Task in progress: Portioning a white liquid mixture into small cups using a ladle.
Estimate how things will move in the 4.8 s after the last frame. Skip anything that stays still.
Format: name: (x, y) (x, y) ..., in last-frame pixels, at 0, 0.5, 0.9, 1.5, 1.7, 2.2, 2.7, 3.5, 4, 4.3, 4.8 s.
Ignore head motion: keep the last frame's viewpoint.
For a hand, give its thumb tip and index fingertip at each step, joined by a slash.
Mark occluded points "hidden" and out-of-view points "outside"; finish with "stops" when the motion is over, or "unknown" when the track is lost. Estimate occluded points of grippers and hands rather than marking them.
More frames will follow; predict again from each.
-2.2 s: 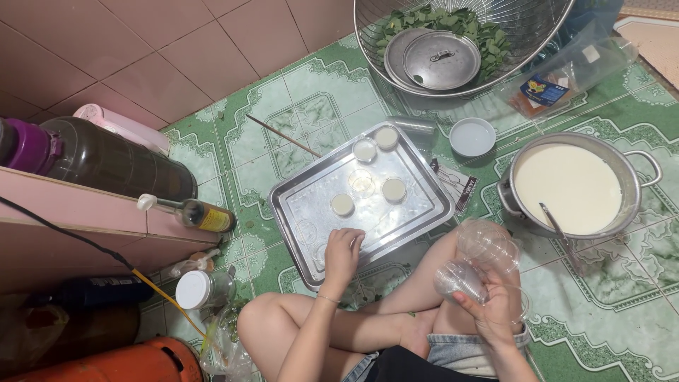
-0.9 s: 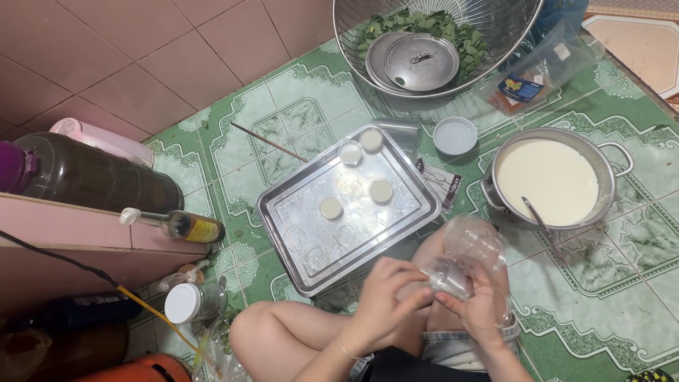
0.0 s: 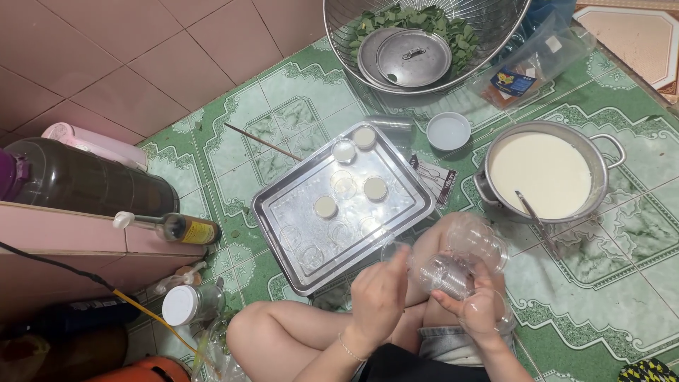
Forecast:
stack of clear plastic cups in a sleeve: (456, 271) (456, 272) (450, 274) (452, 276) (454, 276) (452, 273) (445, 270) (448, 281) (466, 291) (564, 323) (529, 298)
small clear plastic cup: (397, 256) (417, 263) (398, 259) (270, 212) (276, 217) (268, 219) (274, 215) stops
left hand: (403, 265)/(397, 247) (437, 295)/(432, 288) (414, 280)/(407, 274) (289, 206)/(283, 207) (301, 214)/(294, 212) (270, 216)/(272, 193) (332, 235)/(327, 218) (431, 303)/(428, 298) (441, 307)/(433, 303) (416, 297)/(408, 294) (419, 297)/(414, 294)
right hand: (432, 294)/(456, 253) (439, 296)/(451, 261) (425, 304)/(446, 260) (427, 306)/(442, 262) (430, 308)/(444, 263) (431, 304)/(443, 263) (421, 298)/(438, 256) (430, 313)/(438, 266) (447, 312)/(459, 279) (545, 336)/(554, 315) (543, 312)/(549, 305)

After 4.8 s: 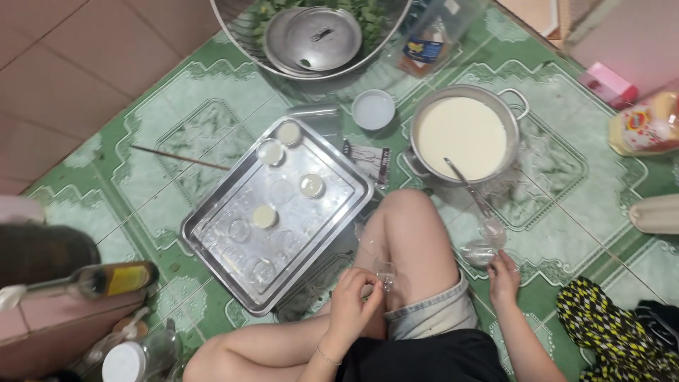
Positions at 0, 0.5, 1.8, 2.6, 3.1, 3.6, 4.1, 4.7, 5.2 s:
metal ladle: (465, 183) (465, 183) (465, 183) (465, 183) (465, 183) (465, 183) (465, 183) (459, 168) (470, 144)
small clear plastic cup: (380, 278) (456, 290) (420, 272) (426, 271) (426, 271) (433, 268) (481, 273) (498, 249) (508, 227)
small cup of white mixture: (264, 216) (264, 216) (264, 216) (274, 220) (281, 210) (286, 207) (275, 210) stops
left hand: (380, 285)/(375, 283) (451, 308)/(451, 296) (293, 270)/(286, 254) (285, 232)/(265, 203) (292, 223)/(274, 192) (295, 221)/(278, 188) (443, 235)/(459, 211) (461, 192)/(451, 189) (435, 192)/(439, 179)
right hand: (495, 258)/(499, 250) (479, 303)/(454, 262) (416, 262)/(408, 259) (423, 264)/(414, 257) (425, 261)/(417, 257) (429, 267)/(423, 253) (518, 275)/(483, 257) (536, 253)/(518, 237) (529, 230)/(522, 218)

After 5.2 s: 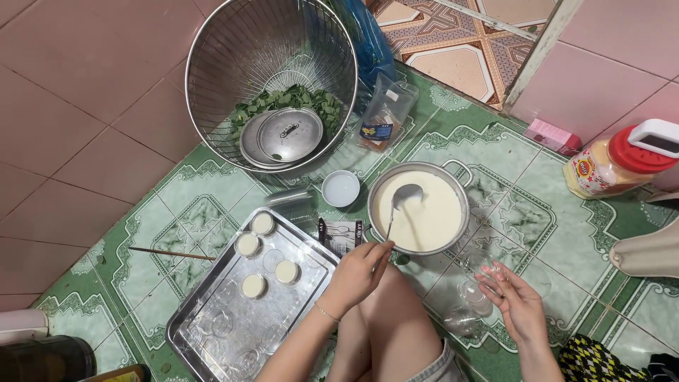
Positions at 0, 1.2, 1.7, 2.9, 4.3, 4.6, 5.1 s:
metal ladle: (394, 215) (384, 217) (380, 216) (367, 217) (405, 227) stops
small clear plastic cup: (483, 276) (476, 250) (479, 247) (469, 214) (426, 270) stops
left hand: (388, 256)/(390, 243) (368, 230)/(370, 224) (356, 224)/(359, 221) (348, 224)/(352, 222) (410, 265)/(407, 243) (407, 264)/(406, 256) (408, 263)/(403, 259)
right hand: (502, 278)/(495, 265) (497, 261)/(491, 255) (499, 261)/(498, 252) (487, 221)/(485, 213) (443, 281)/(444, 251) (437, 283)/(438, 254) (437, 280)/(436, 253)

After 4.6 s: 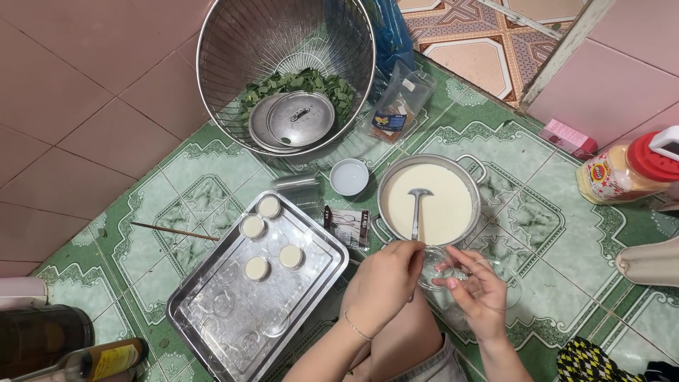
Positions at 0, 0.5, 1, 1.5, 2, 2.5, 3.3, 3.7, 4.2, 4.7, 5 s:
left hand: (420, 257)/(419, 249) (419, 256)/(414, 252) (422, 256)/(423, 247) (425, 247)/(422, 242) (423, 244)/(417, 246) (427, 247)/(422, 240) (429, 249)/(422, 244) (438, 261)/(426, 262) (438, 262)/(426, 242) (435, 252)/(430, 251) (426, 266)/(424, 262)
right hand: (447, 279)/(449, 249) (447, 275)/(447, 249) (432, 261)/(442, 240) (435, 254)/(447, 236) (441, 251)/(444, 239) (440, 256)/(447, 247) (448, 261)/(455, 251) (451, 269)/(460, 264) (441, 273)/(456, 262) (437, 270)/(449, 246) (440, 279)/(454, 240)

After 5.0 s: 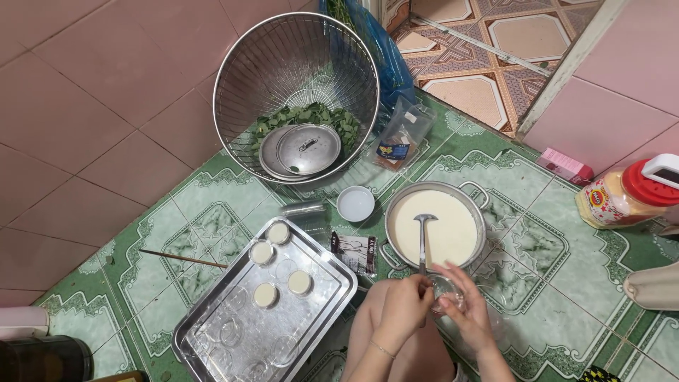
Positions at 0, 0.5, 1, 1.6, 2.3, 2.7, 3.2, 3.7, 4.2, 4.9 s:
metal ladle: (422, 243) (425, 248) (421, 230) (410, 228) (410, 231) (408, 227) (403, 226) (410, 230) stops
small clear plastic cup: (442, 294) (484, 274) (483, 273) (483, 266) (485, 258) (489, 254) (466, 244) (444, 235) (447, 231) (449, 231)
left hand: (430, 286)/(428, 282) (416, 312)/(434, 288) (412, 291)/(422, 269) (410, 265)/(408, 252) (383, 236)/(392, 233) (390, 235)/(396, 232) (367, 231)/(380, 229) (377, 238)/(389, 234) (394, 265)/(400, 252) (377, 273)/(386, 261)
right hand: (444, 299)/(456, 261) (500, 278)/(492, 268) (501, 281)/(498, 269) (502, 278)/(499, 272) (506, 269)/(504, 264) (503, 259)/(504, 256) (485, 246)/(482, 244) (464, 237)/(460, 238) (468, 234)/(463, 234) (470, 236)/(465, 232)

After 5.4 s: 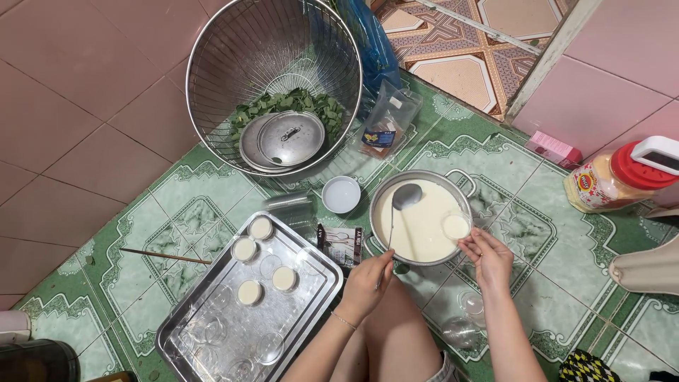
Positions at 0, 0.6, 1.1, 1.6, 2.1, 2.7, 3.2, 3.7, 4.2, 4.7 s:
metal ladle: (392, 223) (396, 228) (388, 224) (388, 225) (388, 228) (386, 227) (398, 232) (400, 233) (410, 237) (416, 239)
small clear plastic cup: (455, 226) (457, 232) (457, 232) (455, 231) (449, 230) (448, 228) (436, 225) stops
left hand: (392, 264)/(391, 252) (380, 241)/(385, 236) (360, 232)/(371, 228) (365, 236)/(374, 231) (365, 240)/(374, 233) (359, 240)/(371, 234) (373, 252)/(382, 244) (383, 267)/(388, 255) (400, 301)/(401, 285) (401, 318)/(404, 298)
right hand: (477, 234)/(472, 228) (480, 240)/(475, 234) (479, 239)/(474, 233) (476, 239)/(472, 233) (470, 237)/(466, 231) (468, 236)/(464, 232) (456, 230)/(452, 226) stops

